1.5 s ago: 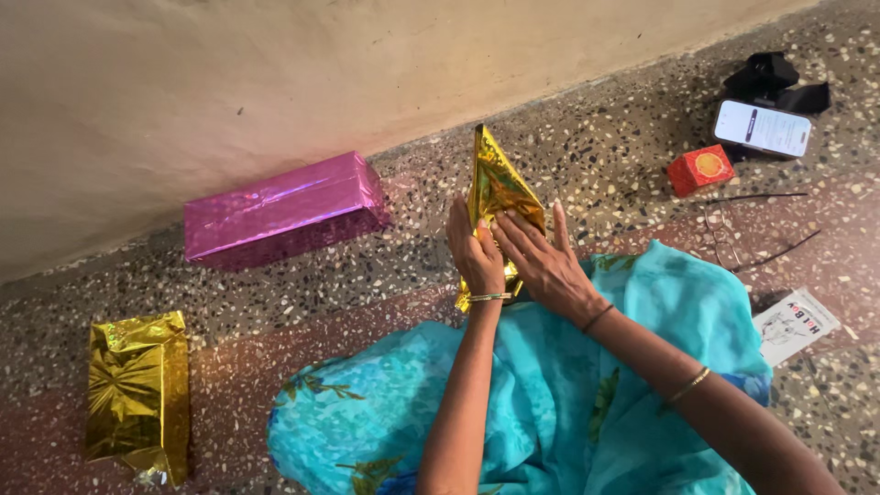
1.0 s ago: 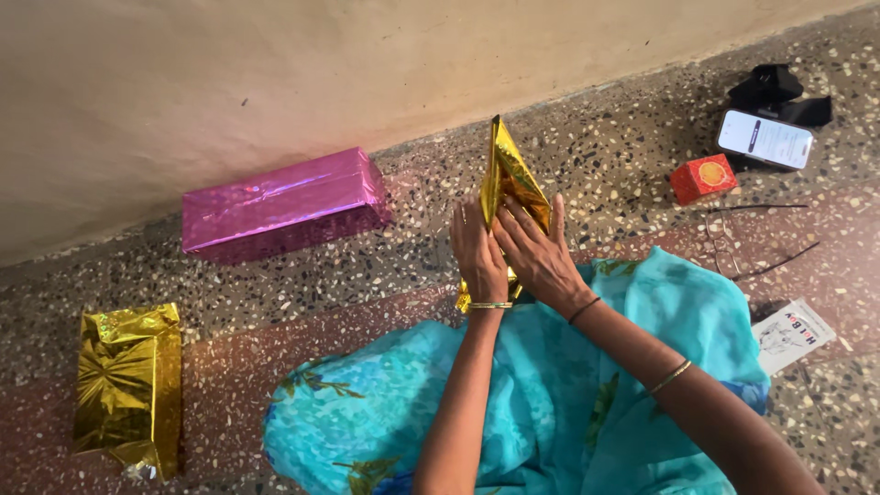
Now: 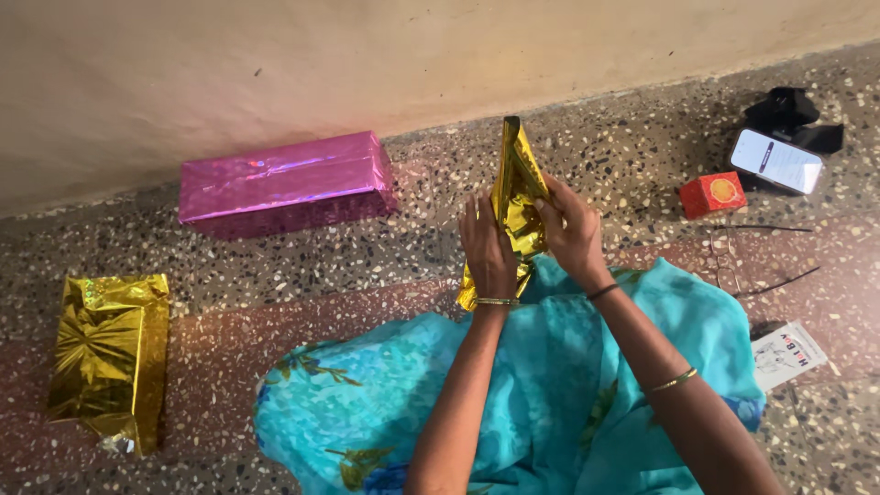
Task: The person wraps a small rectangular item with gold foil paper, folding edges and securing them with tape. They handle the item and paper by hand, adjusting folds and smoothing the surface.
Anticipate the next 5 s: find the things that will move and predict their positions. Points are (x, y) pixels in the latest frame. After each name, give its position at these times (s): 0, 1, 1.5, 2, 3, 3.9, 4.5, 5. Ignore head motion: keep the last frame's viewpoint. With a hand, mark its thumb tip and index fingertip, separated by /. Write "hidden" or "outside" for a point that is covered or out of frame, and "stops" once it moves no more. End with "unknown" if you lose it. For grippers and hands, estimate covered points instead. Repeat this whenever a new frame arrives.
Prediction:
small box in gold foil wrapping paper: (518, 213) (519, 216) (518, 229) (514, 230) (520, 234) (523, 234) (517, 227) (523, 232)
left hand: (502, 225)/(482, 194) (505, 225)/(487, 195) (490, 171)/(485, 143) (511, 192)/(535, 98) (553, 173)/(585, 99) (516, 177)/(489, 146) (502, 261)/(496, 231) (505, 261)/(509, 236)
right hand: (542, 205)/(543, 175) (535, 280)/(524, 243) (539, 277)/(517, 236) (537, 280)/(519, 239) (536, 285)/(518, 244) (534, 286)/(516, 244) (529, 280)/(514, 240) (544, 278)/(526, 248)

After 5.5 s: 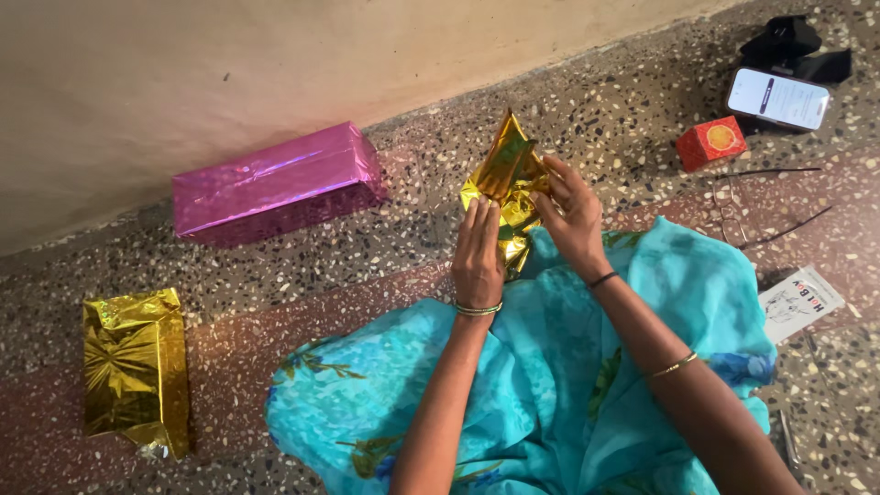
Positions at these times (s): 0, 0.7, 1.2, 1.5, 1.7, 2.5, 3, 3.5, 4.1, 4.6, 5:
small box in gold foil wrapping paper: (506, 195) (504, 195) (498, 195) (498, 199) (499, 200) (499, 200) (498, 195) (494, 195) (493, 200) (492, 206) (501, 212)
left hand: (489, 236)/(493, 204) (491, 234)/(504, 202) (498, 235)/(514, 207) (499, 235)/(513, 207) (497, 238)/(512, 208) (501, 237)/(502, 206) (502, 233)/(509, 195) (507, 232)/(506, 193) (508, 233)/(507, 195) (510, 237)/(509, 200) (515, 237)/(503, 205)
right hand: (536, 198)/(548, 159) (534, 180)/(546, 171) (520, 186)/(532, 183) (519, 196)/(523, 186) (522, 212)/(509, 196) (534, 226)/(516, 197) (543, 227)/(523, 199) (541, 188)/(530, 159) (492, 189)/(474, 173) (495, 192)/(468, 179) (518, 215)/(490, 210)

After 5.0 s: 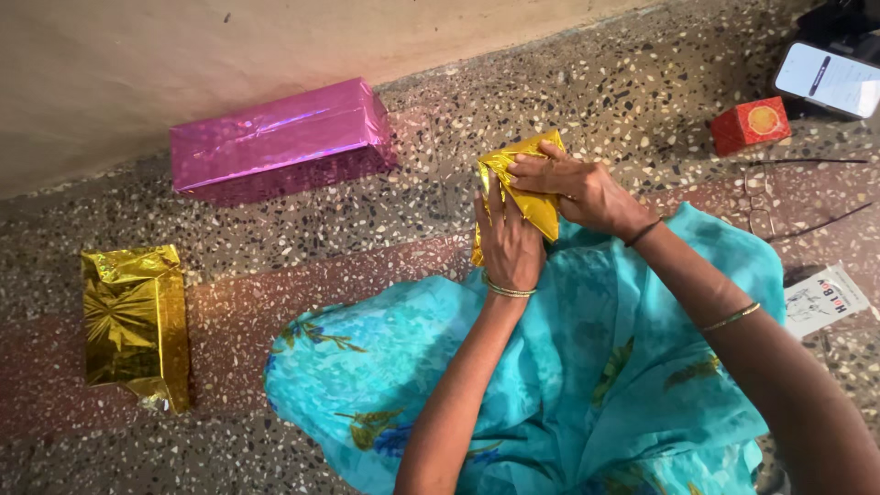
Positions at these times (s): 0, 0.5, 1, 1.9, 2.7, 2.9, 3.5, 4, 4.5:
left hand: (534, 213)/(525, 178) (498, 206)/(498, 184) (513, 221)/(511, 177) (525, 208)/(509, 134) (528, 207)/(493, 138) (527, 209)/(494, 139) (528, 221)/(504, 158) (530, 208)/(507, 166) (532, 205)/(497, 166)
right hand: (541, 190)/(512, 182) (555, 195)/(518, 186) (559, 220)/(517, 188) (552, 218)/(594, 117) (529, 223)/(561, 147) (529, 212)/(554, 152) (536, 211)/(552, 161) (575, 208)/(599, 170) (546, 215)/(552, 200)

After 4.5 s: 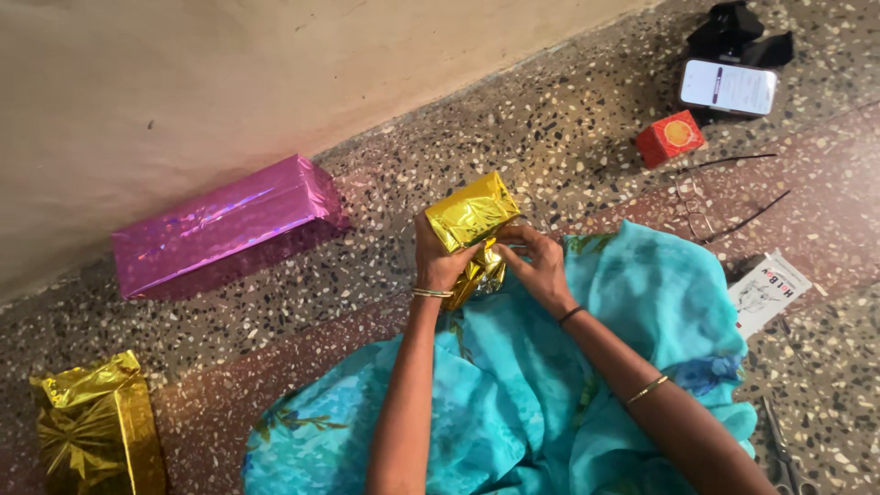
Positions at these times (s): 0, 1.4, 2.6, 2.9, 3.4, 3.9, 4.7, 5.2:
left hand: (483, 242)/(443, 211) (485, 240)/(440, 213) (478, 238)/(453, 219) (471, 240)/(446, 220) (471, 245)/(445, 224) stops
right hand: (498, 250)/(501, 234) (493, 243)/(497, 233) (791, 338)/(803, 340) (736, 343)/(794, 330) (798, 344)/(816, 337) (808, 347)/(805, 337) (829, 337)/(821, 336) (831, 336)/(823, 337)

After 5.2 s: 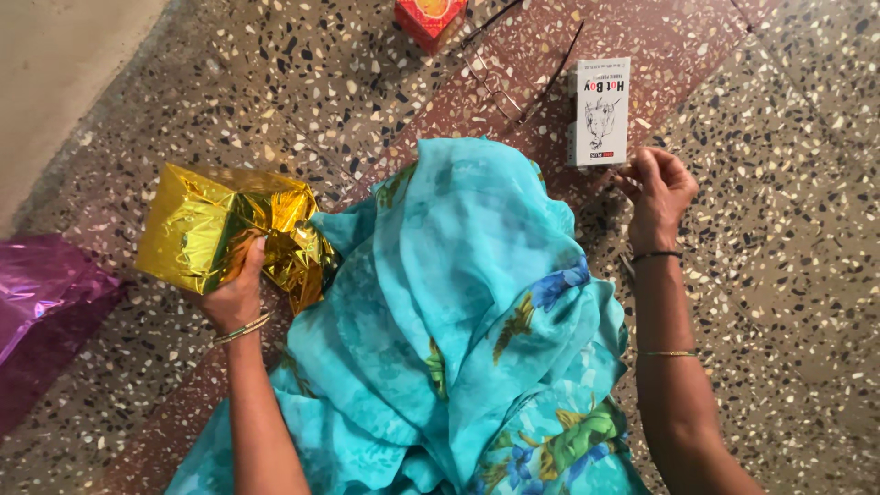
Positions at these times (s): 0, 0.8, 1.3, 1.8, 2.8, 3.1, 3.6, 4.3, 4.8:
small box in gold foil wrapping paper: (225, 231) (225, 234) (223, 234) (240, 234) (224, 223) (231, 219) (229, 222) (234, 222) (238, 218)
piece of clear tape: hidden (618, 170) (641, 178) (616, 188) (291, 252) hidden hidden hidden hidden
left hand: (259, 241)/(208, 236) (260, 244)/(204, 237) (255, 249)/(190, 242) (267, 246)/(236, 244) (251, 230)/(181, 234) (250, 232)/(184, 236) (249, 229)/(185, 238) (256, 231)/(189, 237) (265, 231)/(207, 235)
right hand: (646, 151)/(641, 154) (635, 162)/(634, 164) (635, 162)/(633, 166) (617, 183)/(615, 183) (291, 222)/(289, 223) (286, 219)/(279, 220) (282, 226)/(276, 225) (280, 224)/(279, 225) (285, 224)/(288, 230)

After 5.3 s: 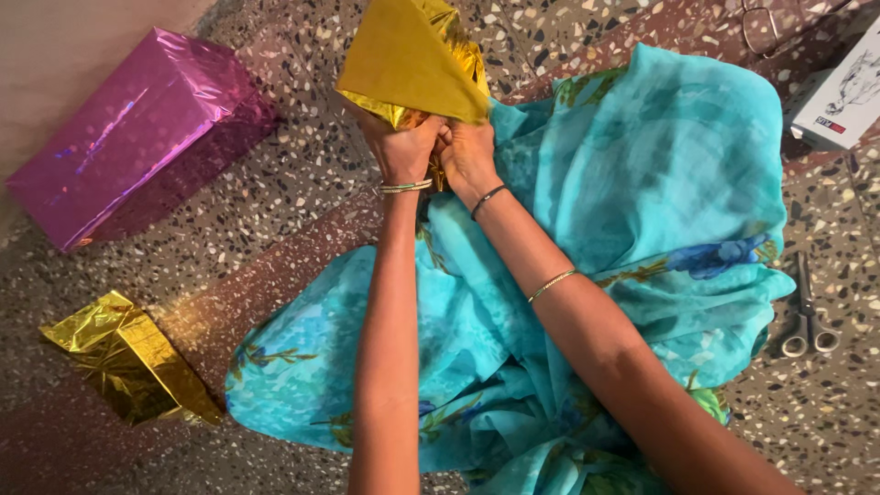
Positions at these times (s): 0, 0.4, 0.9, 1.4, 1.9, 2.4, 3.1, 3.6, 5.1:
small box in gold foil wrapping paper: (415, 71) (398, 59) (394, 50) (390, 48) (387, 42) (313, 48) (329, 79) (323, 59) (309, 143)
left hand: (440, 105)/(385, 83) (447, 102)/(368, 81) (453, 113)/(356, 83) (434, 106)/(340, 87) (433, 103)/(355, 73) (352, 80)/(309, 62) (363, 98)/(343, 76) (391, 91)/(327, 87) (437, 242)/(355, 200)
right hand: (451, 98)/(449, 96) (451, 99)/(446, 106) (454, 96)/(448, 107) (452, 100)/(444, 106) (464, 108)/(453, 118) (497, 123)/(497, 124) (446, 180)/(446, 171) (424, 115)/(429, 85) (477, 209)/(495, 206)

